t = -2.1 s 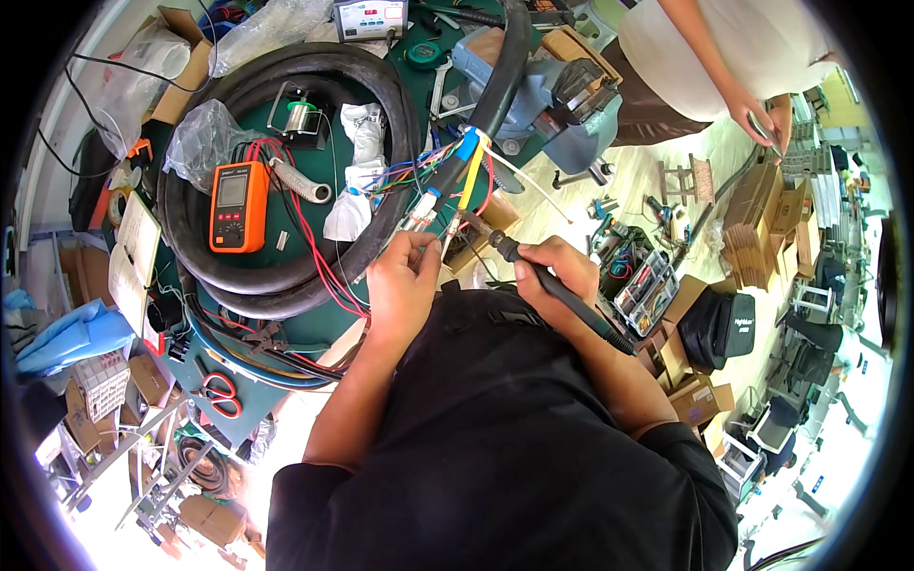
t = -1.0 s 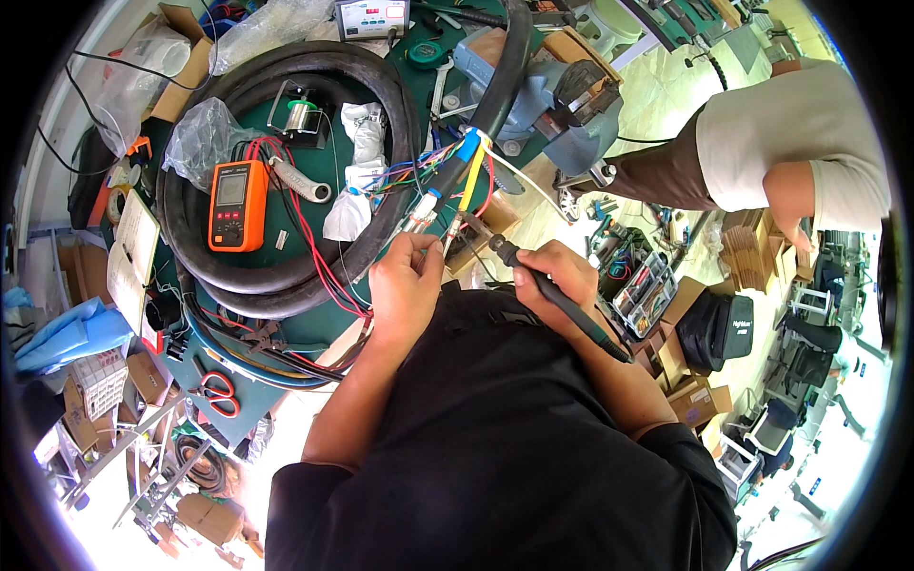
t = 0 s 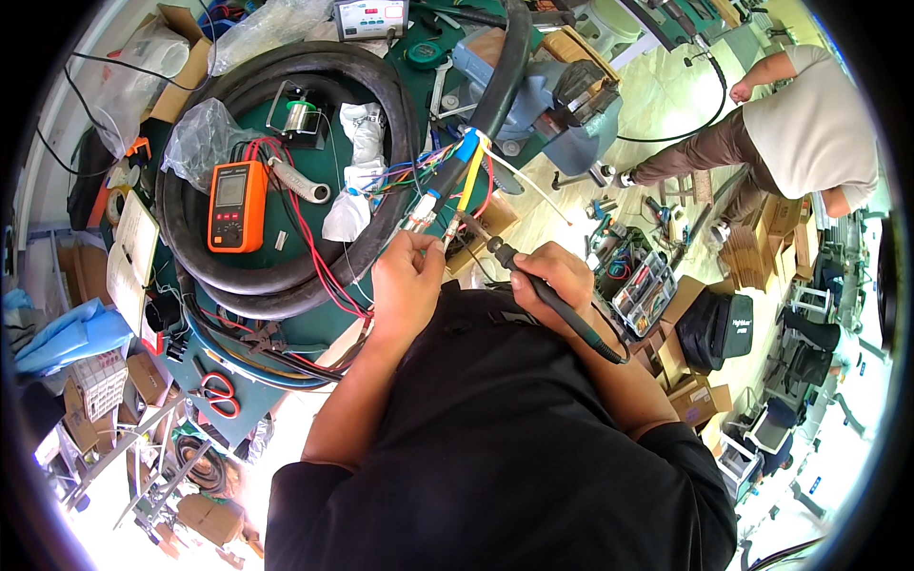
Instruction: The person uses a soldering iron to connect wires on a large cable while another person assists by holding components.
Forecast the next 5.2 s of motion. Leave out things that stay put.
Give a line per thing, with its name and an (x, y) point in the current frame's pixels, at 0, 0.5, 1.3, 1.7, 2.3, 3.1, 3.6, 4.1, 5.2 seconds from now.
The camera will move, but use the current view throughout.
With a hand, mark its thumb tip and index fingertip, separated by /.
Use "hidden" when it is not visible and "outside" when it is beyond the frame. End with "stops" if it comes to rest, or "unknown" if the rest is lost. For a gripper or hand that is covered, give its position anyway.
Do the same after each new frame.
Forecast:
black soldering iron: (543, 290) (550, 278) (559, 263) (560, 265) (558, 275) (546, 287) stops
right hand: (514, 276)/(520, 261) (517, 263)/(525, 250) (530, 247)/(535, 242) (532, 249)/(536, 243) (527, 261)/(537, 248) (518, 272)/(527, 257) (523, 274)/(526, 262) (516, 272)/(522, 257) (515, 273)/(521, 259)

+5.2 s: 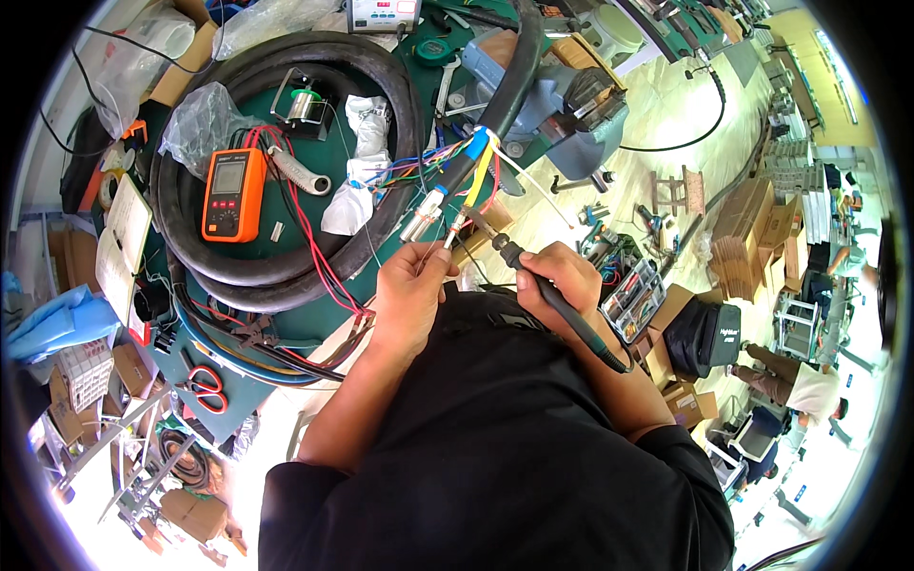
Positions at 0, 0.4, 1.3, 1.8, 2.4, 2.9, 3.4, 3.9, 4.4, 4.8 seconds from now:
black soldering iron: (546, 288) (537, 295) (539, 290) (535, 295) (535, 294) (540, 293) (533, 290) (529, 299) stops
right hand: (520, 273)/(527, 259) (515, 280)/(519, 264) (516, 277)/(523, 261) (515, 281)/(521, 264) (514, 281)/(519, 265) (520, 277)/(525, 264) (514, 274)/(518, 262) (511, 282)/(513, 268) stops

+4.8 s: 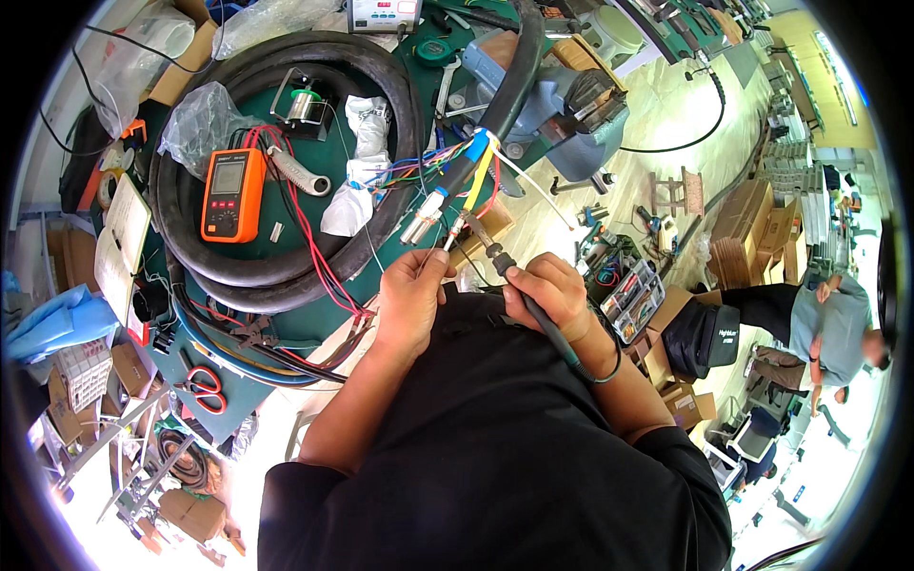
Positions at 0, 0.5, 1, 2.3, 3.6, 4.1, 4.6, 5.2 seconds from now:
black soldering iron: (528, 303) (529, 301) (530, 299) (571, 285) (594, 349) (595, 346) (593, 348) (573, 342)
thin silver solder wire: (433, 250) (432, 251) (426, 252) (381, 241) (398, 259) (391, 284) (382, 272) (391, 245)
left hand: (442, 252)/(448, 262) (442, 253)/(448, 261) (431, 254)/(432, 261) (372, 253)/(389, 255) (384, 270)/(399, 278) (385, 294)/(397, 299) (388, 283)/(390, 291) (387, 257)/(394, 263)
right hand: (510, 286)/(513, 270) (511, 284)/(514, 269) (512, 284)/(516, 269) (567, 279)/(567, 270) (598, 335)/(587, 333) (599, 335)/(588, 333) (597, 339)/(585, 332) (584, 340)/(573, 331)

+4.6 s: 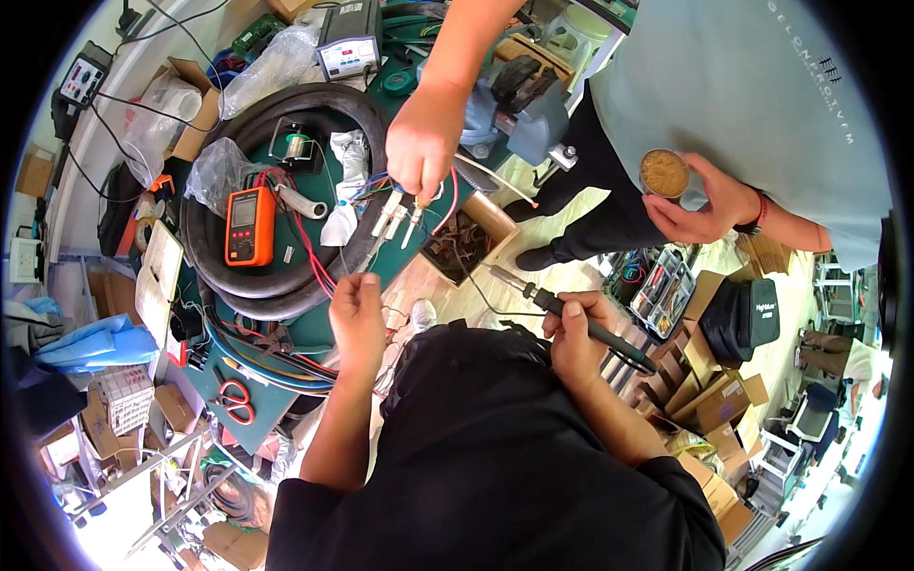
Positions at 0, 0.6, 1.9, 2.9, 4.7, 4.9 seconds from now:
black soldering iron: (571, 314) (543, 307) (520, 311) (498, 300) (499, 324) (501, 325)
thin silver solder wire: (366, 267) (371, 244) (308, 224) (318, 235) (323, 240) (326, 240)
left hand: (370, 276)/(375, 284) (369, 254)/(376, 260) (301, 234)/(313, 231) (308, 242)/(320, 241) (313, 247)/(326, 248) (316, 246)/(328, 248)
right hand: (571, 302)/(562, 300) (551, 302)/(543, 297) (522, 301)/(517, 298) (491, 286)/(495, 282) (496, 309)/(497, 305) (496, 310)/(497, 306)

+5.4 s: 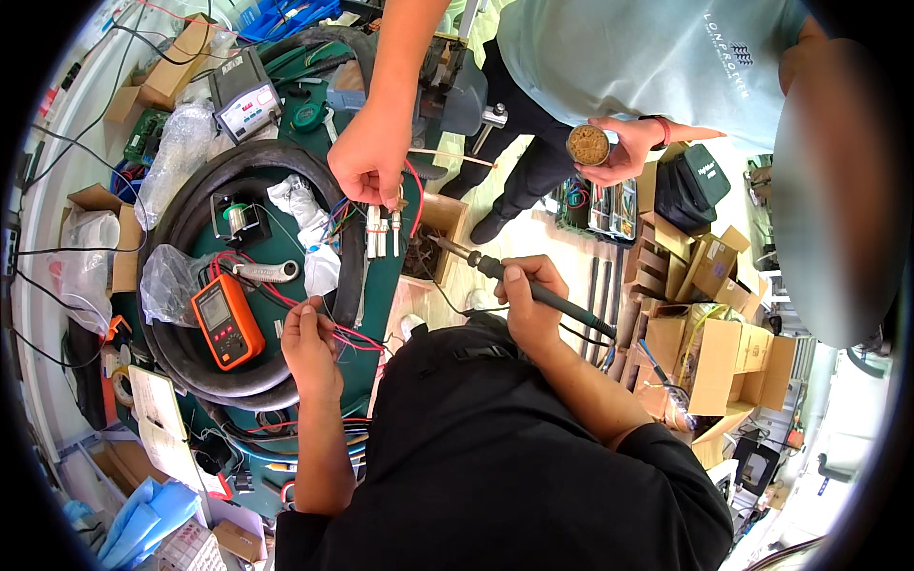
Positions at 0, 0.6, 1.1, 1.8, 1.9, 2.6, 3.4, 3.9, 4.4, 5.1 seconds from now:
black soldering iron: (517, 281) (520, 282) (520, 278) (517, 276) (519, 278) (535, 263) (527, 261) (523, 263) (521, 262) (514, 257)
right hand: (507, 270)/(506, 268) (512, 271)/(510, 269) (514, 267)/(509, 267) (511, 266)/(507, 264) (514, 267)/(510, 265) (523, 253)/(523, 247) (522, 243)/(512, 249) (517, 246)/(509, 250) (513, 247)/(506, 250) (507, 244)/(502, 246)

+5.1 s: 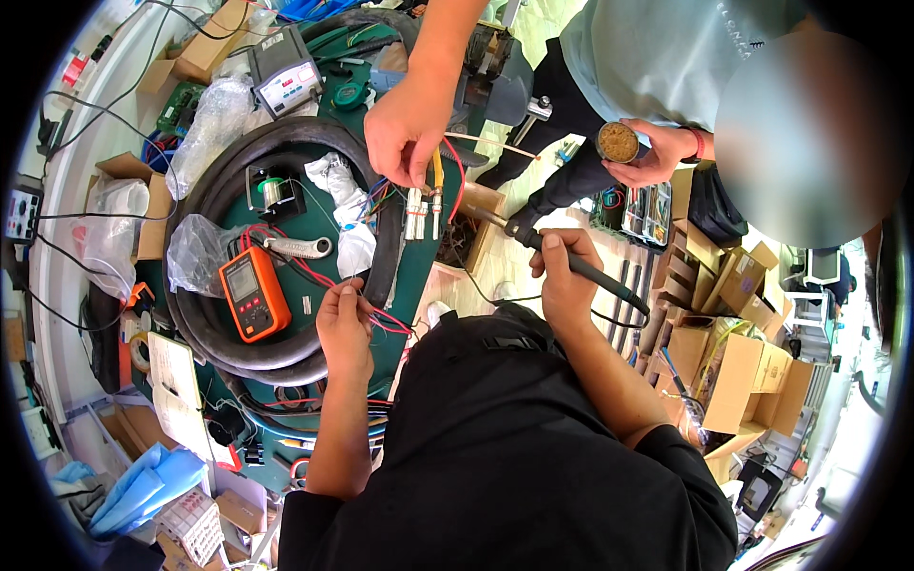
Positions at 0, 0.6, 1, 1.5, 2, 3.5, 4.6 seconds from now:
black soldering iron: (554, 250) (552, 225) (534, 216) (529, 221) stops
thin silver solder wire: (356, 274) (382, 245) (391, 241) (400, 232) (406, 224) (417, 213) (417, 209)
left hand: (347, 286)/(359, 282) (376, 255)/(377, 259) (385, 249)/(385, 256) (396, 238)/(392, 246) (401, 231)/(396, 240) (412, 218)/(407, 230) (413, 215)/(405, 226)
right hand: (548, 236)/(542, 238) (545, 208)/(538, 211) (531, 202)/(521, 202) (525, 207)/(514, 210) stops

